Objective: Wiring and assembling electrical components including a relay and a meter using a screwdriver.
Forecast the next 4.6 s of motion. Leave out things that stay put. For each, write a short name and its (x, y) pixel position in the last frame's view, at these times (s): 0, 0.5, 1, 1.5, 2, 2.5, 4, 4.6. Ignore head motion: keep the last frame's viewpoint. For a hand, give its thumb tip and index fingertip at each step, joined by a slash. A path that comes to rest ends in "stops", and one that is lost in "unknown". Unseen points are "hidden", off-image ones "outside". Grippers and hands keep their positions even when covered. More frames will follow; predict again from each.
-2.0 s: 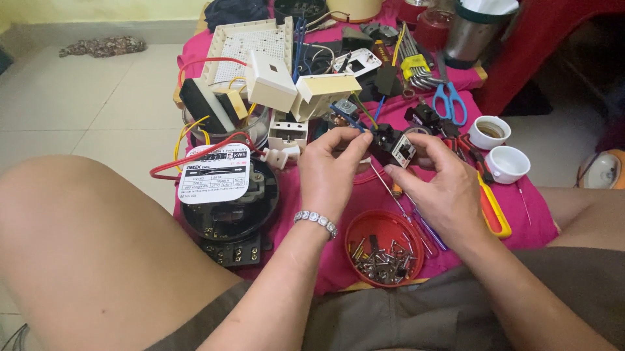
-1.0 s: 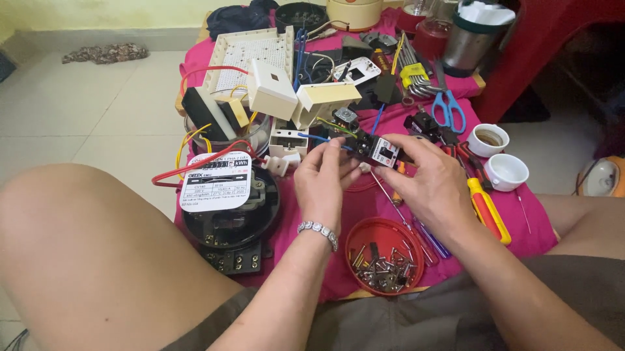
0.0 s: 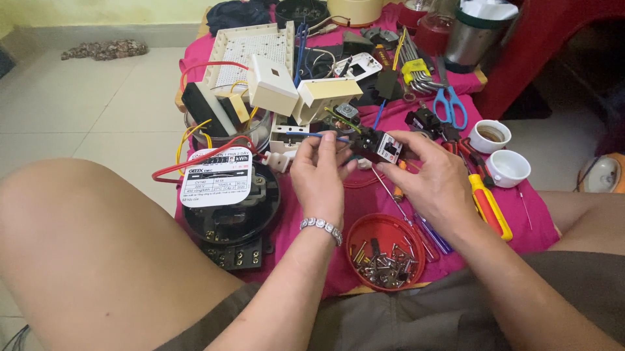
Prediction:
black circuit breaker with yellow wires: (381, 145) (380, 147) (379, 147) (378, 147) (378, 147) (376, 149) (335, 149) (336, 149)
short blue wire: (312, 135) (314, 135) (317, 135) (316, 134) (320, 136) (318, 142) (292, 163) (292, 164)
screwdriver with clear blue handle: (428, 229) (428, 229) (428, 229) (428, 229) (428, 229) (428, 229) (428, 229) (421, 171)
left hand: (328, 135)/(334, 137) (329, 136)/(335, 139) (334, 138)/(338, 143) (334, 137)/(338, 141) (337, 139)/(340, 138) (345, 146)/(355, 152) (307, 155)/(313, 155) (308, 157)/(314, 157)
right hand: (384, 172)/(388, 137) (384, 172)/(389, 137) (382, 173)/(386, 137) (380, 173)/(384, 138) (382, 173)/(384, 138) (383, 174)/(383, 140) (416, 220)/(419, 212) (414, 194)/(407, 184)

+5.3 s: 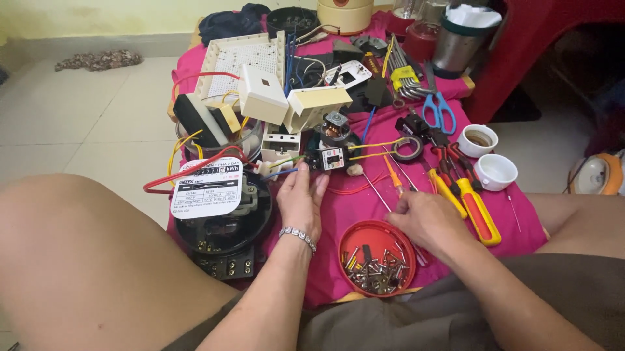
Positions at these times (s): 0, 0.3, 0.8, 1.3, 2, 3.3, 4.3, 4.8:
long screwdriver with clear red handle: (391, 211) (414, 196) (399, 230) (392, 225) (395, 225) (392, 231) (387, 229) (393, 232)
right hand: (392, 217)/(401, 220) (426, 211)/(426, 215) (418, 263)/(404, 239) (400, 240)/(392, 219) (401, 240)/(391, 216) (403, 220)/(392, 235) (390, 237)/(384, 228) (406, 222)/(391, 232)

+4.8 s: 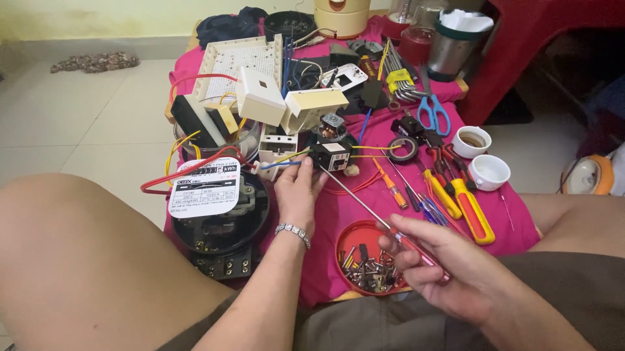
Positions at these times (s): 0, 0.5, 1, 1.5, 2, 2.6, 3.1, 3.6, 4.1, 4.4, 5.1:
right hand: (401, 220)/(387, 230) (397, 223)/(382, 228) (399, 225)/(383, 232) (389, 237)/(377, 226) (385, 238)/(377, 218) (382, 242)/(375, 228) (397, 219)/(381, 232) (388, 226)/(371, 224) (384, 236)/(378, 227) (398, 221)/(384, 231) (398, 221)/(378, 223)

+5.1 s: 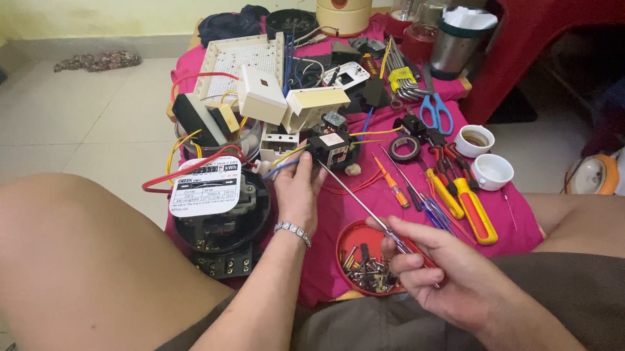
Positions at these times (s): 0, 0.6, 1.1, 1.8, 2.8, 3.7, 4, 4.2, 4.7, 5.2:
right hand: (400, 222)/(379, 224) (387, 233)/(370, 214) (377, 240)/(368, 215) (381, 236)/(368, 224) (377, 239)/(367, 213) (380, 239)/(368, 211) (386, 225)/(370, 218) (393, 220)/(390, 240) (375, 228)/(353, 212) (392, 221)/(373, 220)

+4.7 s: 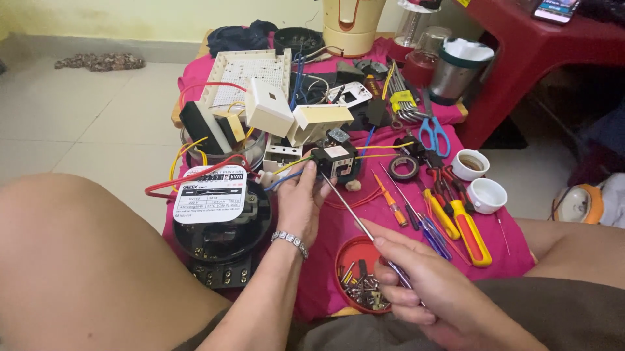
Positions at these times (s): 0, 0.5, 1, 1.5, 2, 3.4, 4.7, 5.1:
black circuit breaker with yellow wires: (334, 161) (334, 160) (335, 161) (317, 147) (321, 152) (385, 190) (385, 193) (386, 195)
short blue wire: (287, 177) (288, 180) (289, 180) (269, 170) (271, 169) (321, 198) stops
long screwdriver with clear red handle: (374, 240) (379, 241) (369, 242) (413, 211) (408, 204) (398, 222) stops
left hand: (310, 166)/(315, 161) (309, 167)/(313, 163) (310, 168)/(316, 163) (286, 154)/(299, 158) (289, 153)/(305, 160) (341, 165)/(366, 179) (347, 171)/(368, 184) (350, 173)/(372, 178)
right hand: (381, 241)/(358, 224) (398, 236)/(379, 234) (371, 239)/(341, 232) (430, 218)/(400, 225) (407, 216)/(406, 209) (421, 187)/(409, 184) (420, 190)/(406, 186) (419, 189)/(409, 195)

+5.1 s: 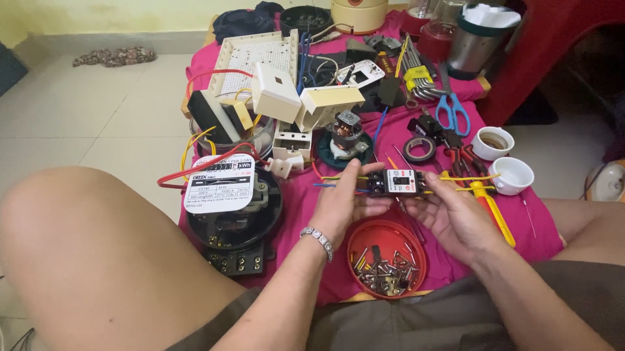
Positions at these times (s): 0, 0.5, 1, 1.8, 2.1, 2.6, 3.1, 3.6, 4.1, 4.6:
black circuit breaker with yellow wires: (397, 181) (384, 171) (342, 152) (319, 136) (315, 131) (317, 139) (338, 139) (347, 147) (334, 149) (334, 149)
short blue wire: (328, 185) (324, 195) (304, 205) (296, 170) (293, 163) (299, 173) (305, 177) (309, 185) (306, 182) (303, 179)
black circuit breaker without wires: (426, 126) (426, 126) (426, 126) (426, 126) (426, 126) (426, 126) (472, 129) (481, 132) (481, 130) (409, 191)
left hand: (357, 159)/(382, 164) (362, 168)/(364, 171) (320, 161)/(332, 172) (309, 149)/(324, 158) (327, 143)/(325, 145) (330, 154)/(336, 155) (362, 167)/(344, 163) (372, 170)/(366, 185) (348, 178)/(340, 184) (389, 177)/(382, 184)
right hand: (432, 174)/(422, 180) (440, 169)/(427, 176) (432, 174)/(414, 171) (427, 179)/(413, 171) (426, 181)/(413, 173) (443, 172)/(439, 168) (482, 148)/(486, 134) (471, 145)/(473, 140) (491, 156)/(496, 110) (411, 216)/(404, 170)

